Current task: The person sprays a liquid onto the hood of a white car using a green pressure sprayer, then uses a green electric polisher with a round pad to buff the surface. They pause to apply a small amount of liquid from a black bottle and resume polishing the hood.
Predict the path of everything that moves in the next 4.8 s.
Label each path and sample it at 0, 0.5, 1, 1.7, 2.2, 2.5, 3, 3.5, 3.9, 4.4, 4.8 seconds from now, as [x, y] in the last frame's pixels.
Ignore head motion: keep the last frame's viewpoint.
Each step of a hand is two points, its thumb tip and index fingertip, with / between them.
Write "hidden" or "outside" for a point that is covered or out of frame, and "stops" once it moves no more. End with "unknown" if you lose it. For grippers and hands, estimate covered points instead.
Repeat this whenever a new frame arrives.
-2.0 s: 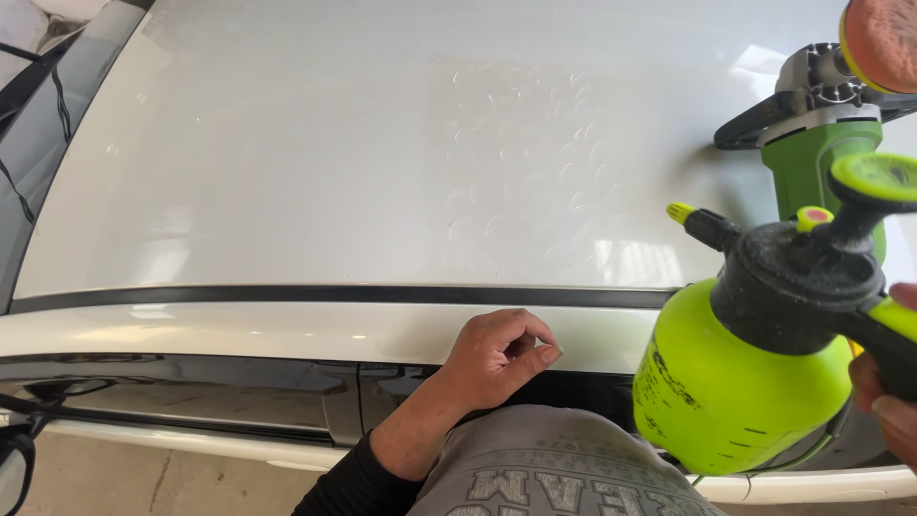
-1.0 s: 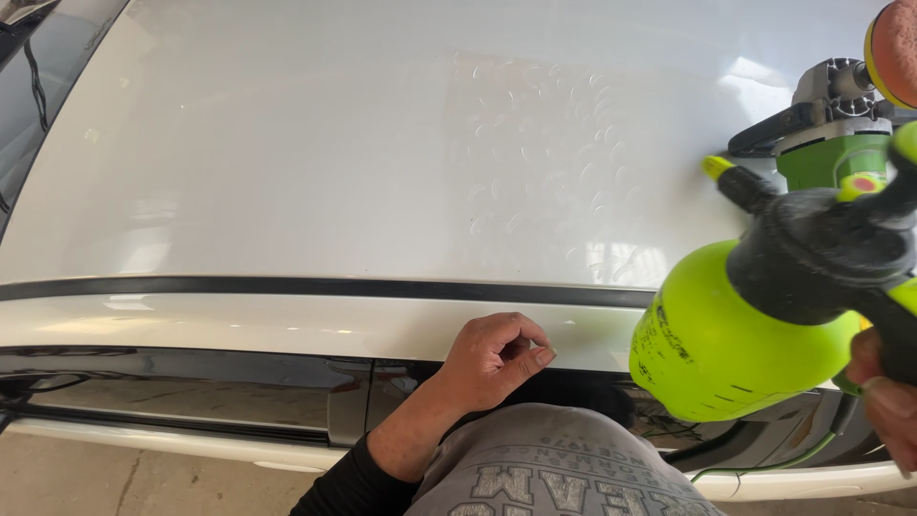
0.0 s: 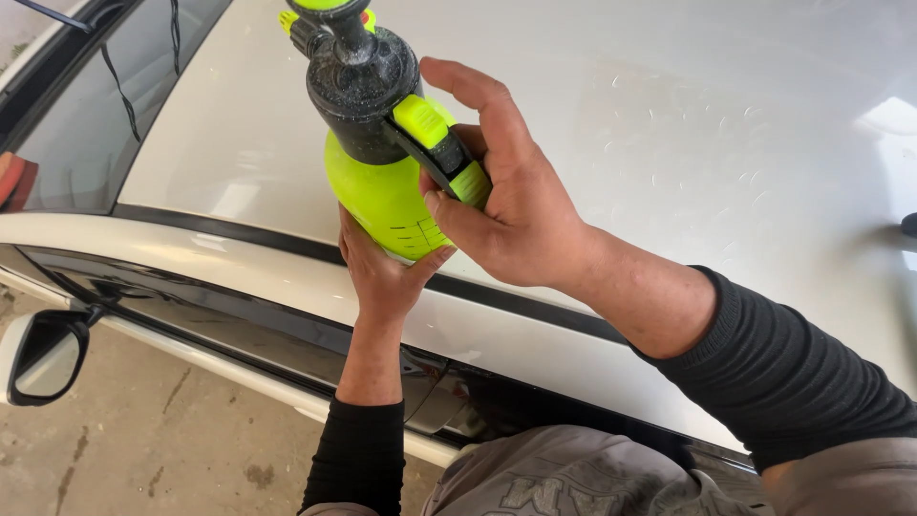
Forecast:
lime green pressure sprayer: [380, 151] [392, 155] [397, 145] [422, 174] stops
green electric polisher: outside outside outside outside outside [886, 373] [747, 324] [744, 330] [767, 322] [764, 258] [758, 159]
left hand: [452, 242]/[357, 191] [452, 243]/[362, 185] [433, 261]/[351, 213] [738, 326]/[745, 288] [760, 319]/[751, 295] [735, 296]/[744, 211] [581, 284]/[575, 262] [602, 276]/[589, 255] [608, 275]/[593, 252] [598, 212]/[585, 197] [593, 112]/[586, 114]
right hand: [435, 194]/[431, 74] [437, 194]/[429, 90] [535, 234]/[597, 118] outside outside [904, 304]/[856, 268] [753, 312]/[657, 336] [798, 515]/[724, 485] [806, 491]/[744, 458] [833, 418]/[783, 405] [816, 296]/[764, 310]

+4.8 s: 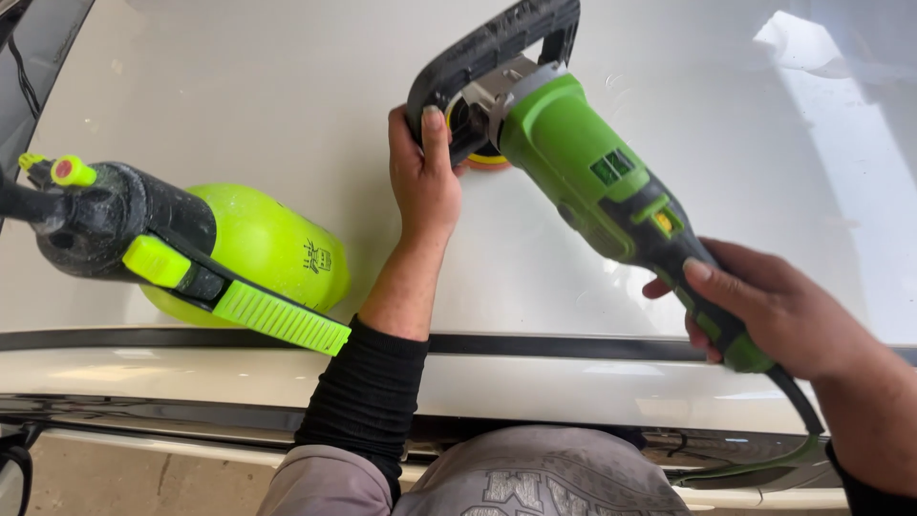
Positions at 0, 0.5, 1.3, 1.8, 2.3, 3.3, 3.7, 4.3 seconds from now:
green electric polisher: [576, 155] [550, 83] [716, 99] [747, 214] [753, 335] [665, 402] [592, 401] [577, 391]
left hand: [429, 120]/[435, 117] [408, 34]/[413, 33] [594, 28]/[585, 6] [620, 143]/[610, 138] [618, 282]/[601, 255] [523, 381]/[510, 340] [428, 401]/[422, 350] [417, 396]/[412, 346]
right hand: [691, 266]/[653, 284] [650, 174]/[623, 180] [830, 204]/[790, 197] [863, 343]/[820, 309] [870, 491]/[823, 444] outside/[766, 496] outside/[707, 480] outside/[692, 473]

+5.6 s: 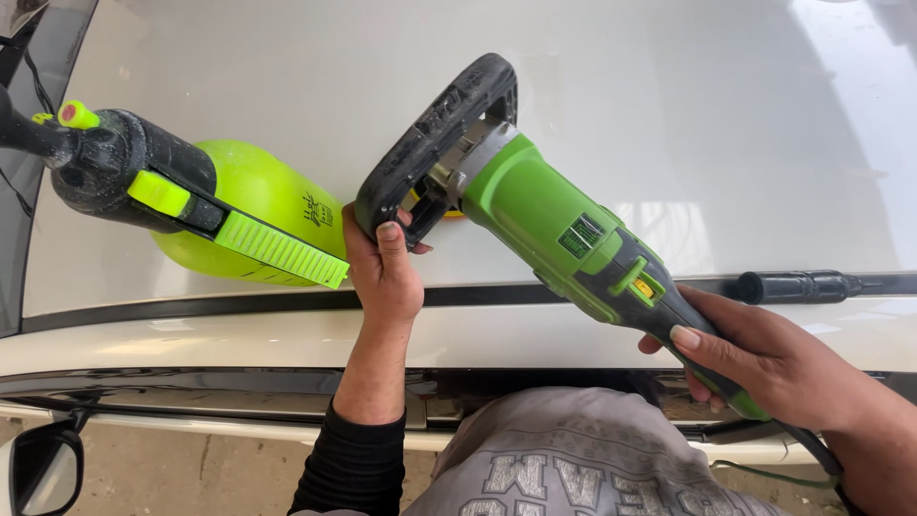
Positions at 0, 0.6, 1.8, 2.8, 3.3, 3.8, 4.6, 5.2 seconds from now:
green electric polisher: [545, 215] [674, 210] [534, 129] [534, 90] [492, 50] [717, 64] [532, 52] [550, 169]
left hand: [387, 224]/[391, 209] [530, 161]/[523, 151] [385, 111]/[390, 110] [385, 57]/[387, 59] [336, 23]/[343, 24] outside [366, 27]/[366, 30] [387, 181]/[389, 168]
right hand: [681, 337]/[648, 303] [797, 346]/[759, 305] [669, 251]/[643, 177] [658, 205]/[635, 139] [616, 148]/[600, 91] [839, 202]/[823, 127] [680, 123]/[644, 64] [714, 257]/[671, 185]

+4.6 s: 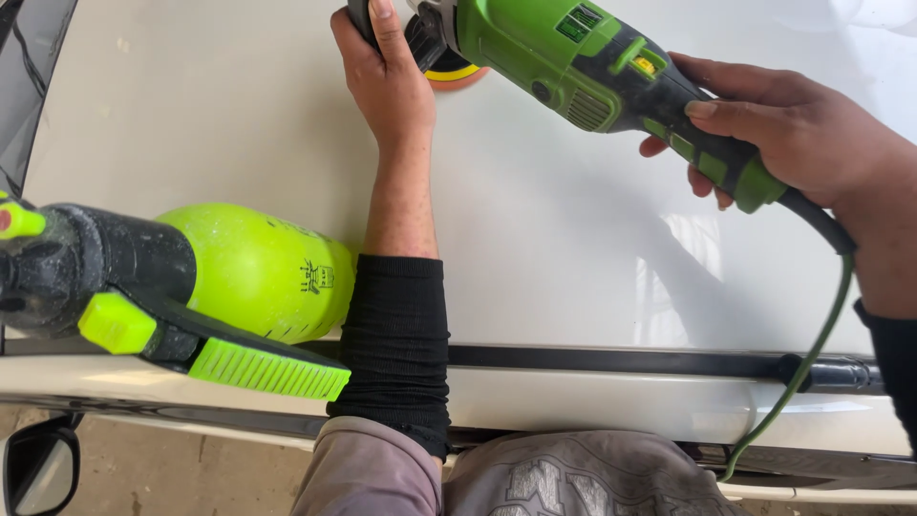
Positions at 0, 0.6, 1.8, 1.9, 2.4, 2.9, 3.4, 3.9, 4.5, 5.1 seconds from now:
green electric polisher: [552, 43] [565, 165] [544, 303] [546, 301] [572, 223] [568, 86] [619, 80] [595, 178] [606, 314] [639, 215]
left hand: [382, 13]/[382, 18] [398, 172]/[401, 159] [378, 370]/[375, 327] [383, 369]/[379, 325] [409, 240]/[409, 222] [397, 64]/[392, 49] [433, 33]/[434, 25] [429, 173]/[422, 151] [446, 341]/[430, 298] [490, 209]/[484, 188]
right hand: [704, 121]/[668, 59] [732, 261]/[690, 185] [733, 412]/[681, 320] [736, 411]/[683, 321] [748, 346]/[711, 260] [723, 171]/[684, 99] [745, 137]/[697, 61] [756, 303]/[722, 214] [781, 437]/[740, 350] [793, 345]/[766, 270]

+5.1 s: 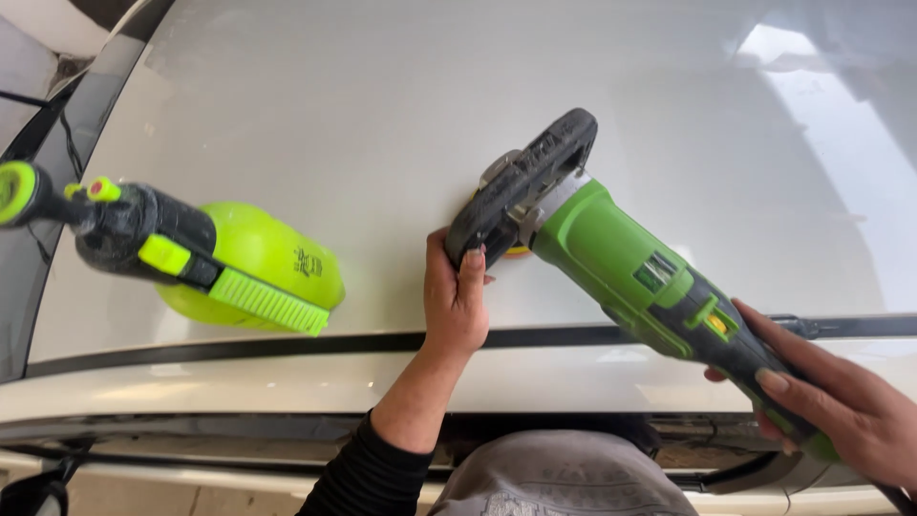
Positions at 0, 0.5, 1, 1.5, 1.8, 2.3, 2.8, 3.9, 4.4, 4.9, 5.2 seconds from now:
green electric polisher: [613, 255] [573, 99] [607, 69] [666, 227] [694, 330] [733, 404] [625, 407] [678, 415] [673, 354] [495, 291] [477, 287]
left hand: [474, 253]/[469, 233] [453, 74]/[453, 77] [486, 37]/[486, 39] [530, 201]/[522, 185] [554, 306]/[543, 278] [592, 403]/[577, 360] [469, 420]/[461, 375] [526, 414]/[516, 377] [534, 326]/[521, 294] [347, 307]/[353, 294] [327, 322]/[334, 303]
right hand: [767, 374]/[737, 303] [692, 178]/[671, 131] [728, 154]/[704, 102] [810, 358]/[783, 278] [851, 478]/[823, 381] outside/[861, 462] outside/[757, 452] outside/[810, 471] [817, 514]/[794, 412] [651, 395]/[622, 317] [646, 375]/[605, 302]

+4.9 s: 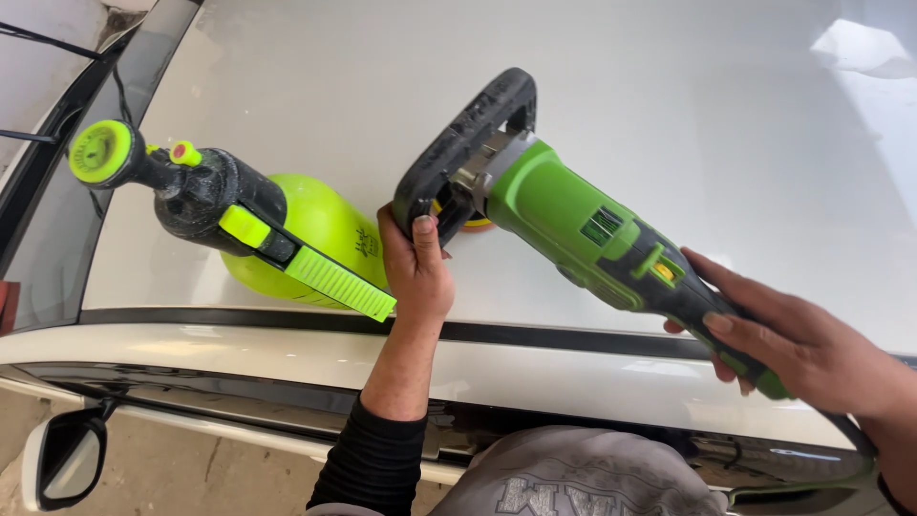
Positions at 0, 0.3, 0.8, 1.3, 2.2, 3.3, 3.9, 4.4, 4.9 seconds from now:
green electric polisher: [565, 215] [547, 211] [723, 242] [645, 173] [691, 128] [543, 88] [576, 102] [710, 95] [711, 102]
left hand: [421, 220]/[422, 213] [401, 233]/[404, 221] [584, 206]/[574, 188] [517, 136]/[508, 128] [559, 85]/[547, 81] [408, 65]/[399, 65] [438, 83]/[426, 80] [575, 45]/[563, 47] [576, 52]/[565, 54]
right hand: [718, 325]/[689, 253] [714, 306]/[673, 237] [870, 391]/[847, 306] [774, 299]/[753, 229] [811, 254]/[798, 187] [657, 184]/[644, 137] [697, 210]/[680, 157] [828, 229]/[815, 163] [829, 237]/[815, 169]

